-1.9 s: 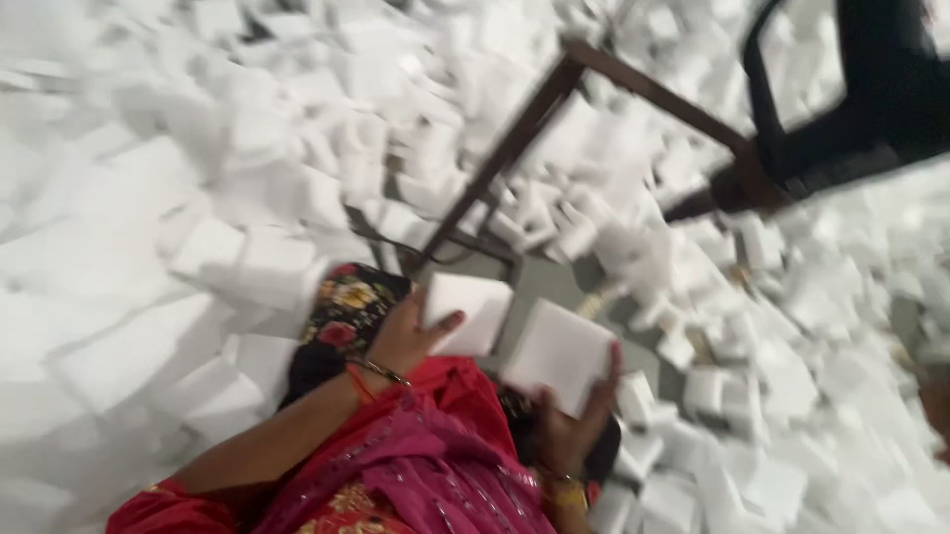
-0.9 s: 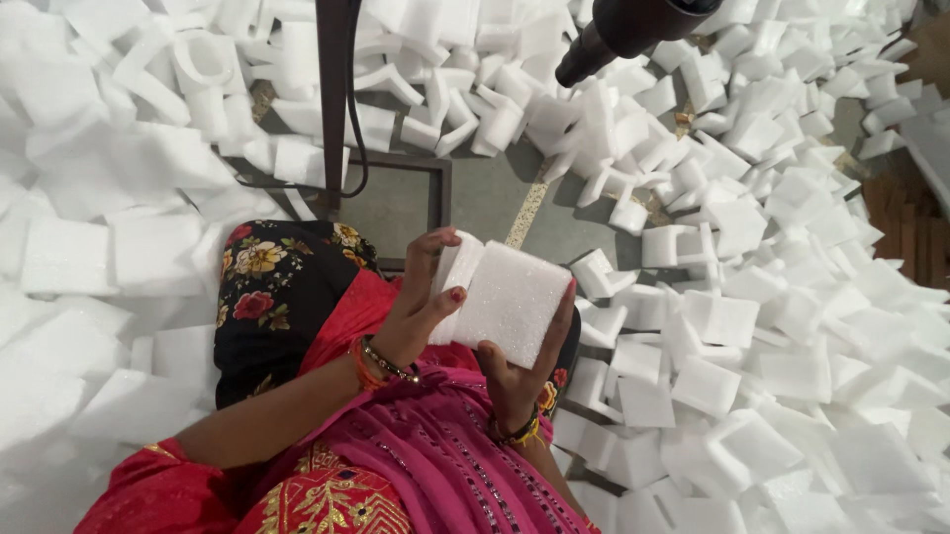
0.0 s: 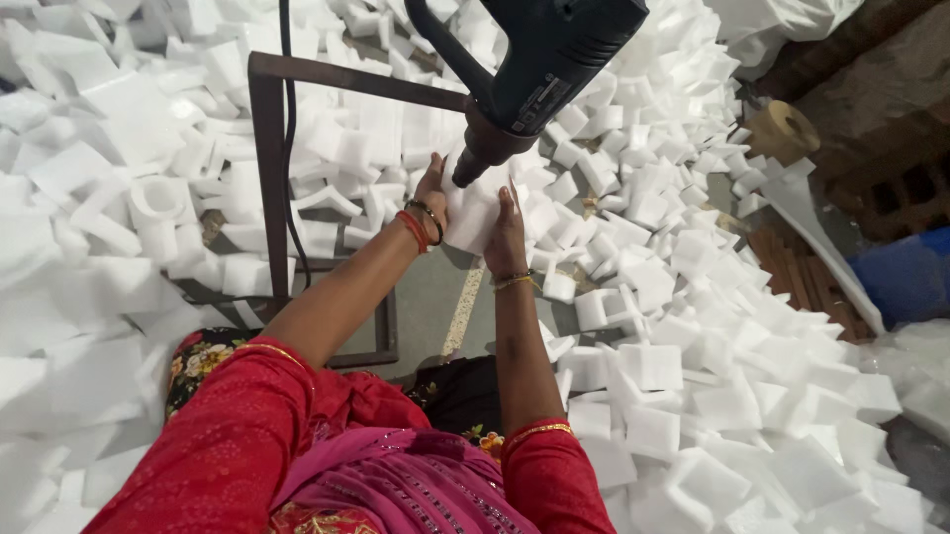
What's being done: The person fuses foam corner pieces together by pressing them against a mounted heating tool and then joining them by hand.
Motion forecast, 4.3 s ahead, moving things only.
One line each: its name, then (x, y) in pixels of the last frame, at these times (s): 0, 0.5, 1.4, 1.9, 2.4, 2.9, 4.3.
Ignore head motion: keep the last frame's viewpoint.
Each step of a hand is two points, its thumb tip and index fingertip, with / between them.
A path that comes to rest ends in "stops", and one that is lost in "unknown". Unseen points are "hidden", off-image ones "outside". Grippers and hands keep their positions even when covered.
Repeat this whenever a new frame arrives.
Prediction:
flat white foam square: (450, 208) (421, 333) (396, 352) (410, 340) (439, 250) (445, 254) (364, 413)
white foam corner piece: (475, 215) (461, 332) (439, 357) (447, 344) (472, 253) (478, 255) (405, 404)
left hand: (436, 147)/(467, 150) (409, 310)/(424, 276) (411, 368)/(389, 313) (401, 333)/(405, 281) (404, 215)/(447, 219) (433, 220)/(433, 204) (384, 454)/(378, 396)
right hand: (503, 188)/(494, 175) (445, 353)/(501, 302) (416, 411)/(481, 336) (432, 370)/(493, 316) (476, 254)/(499, 229) (486, 253)/(512, 225) (411, 427)/(425, 394)

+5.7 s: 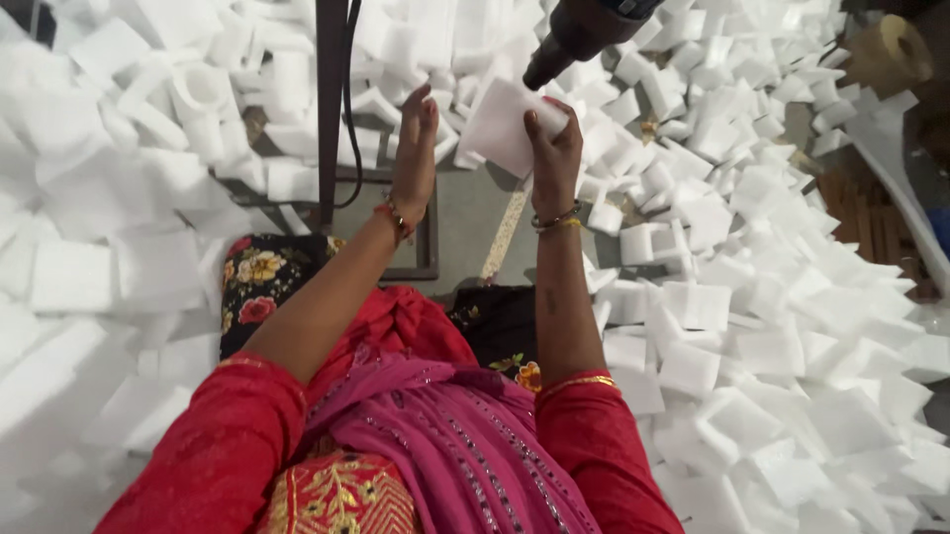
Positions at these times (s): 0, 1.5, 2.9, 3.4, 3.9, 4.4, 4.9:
white foam corner piece: hidden hidden (221, 182) (195, 233) (410, 285) (462, 291) (478, 282)
flat white foam square: hidden hidden hidden hidden hidden (177, 253) (156, 254)
left hand: (427, 118)/(426, 96) (547, 508)/(574, 483) (285, 185)/(264, 160) (182, 247)/(173, 251) (343, 330)/(344, 324) (232, 272)/(199, 225) (186, 266)/(151, 245)
right hand: (532, 122)/(542, 109) (700, 357)/(690, 352) (543, 332)/(556, 318) (494, 295)/(497, 288) (412, 277)/(423, 252) (481, 298)/(487, 277) (491, 287)/(511, 265)

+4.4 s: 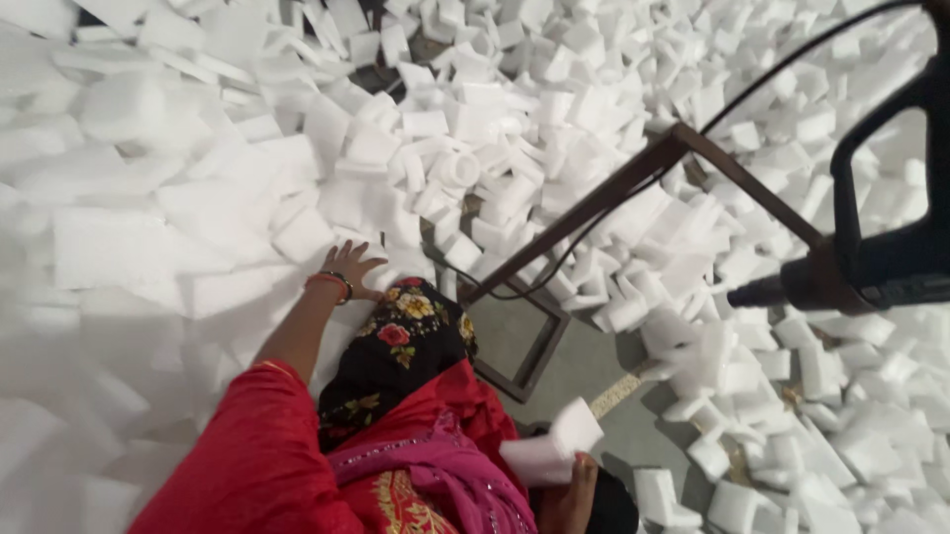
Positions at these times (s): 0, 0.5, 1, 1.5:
white foam corner piece: (554, 444) (575, 446) (568, 438) (589, 479)
flat white foam square: (361, 267) (352, 262) (513, 418) (545, 436)
left hand: (385, 304)/(387, 256) (363, 282)/(352, 254) (524, 409)/(537, 421) (549, 432)/(552, 399)
right hand: (570, 464)/(585, 447) (588, 462)/(616, 452) (531, 465)/(622, 462) (560, 500)/(650, 493)

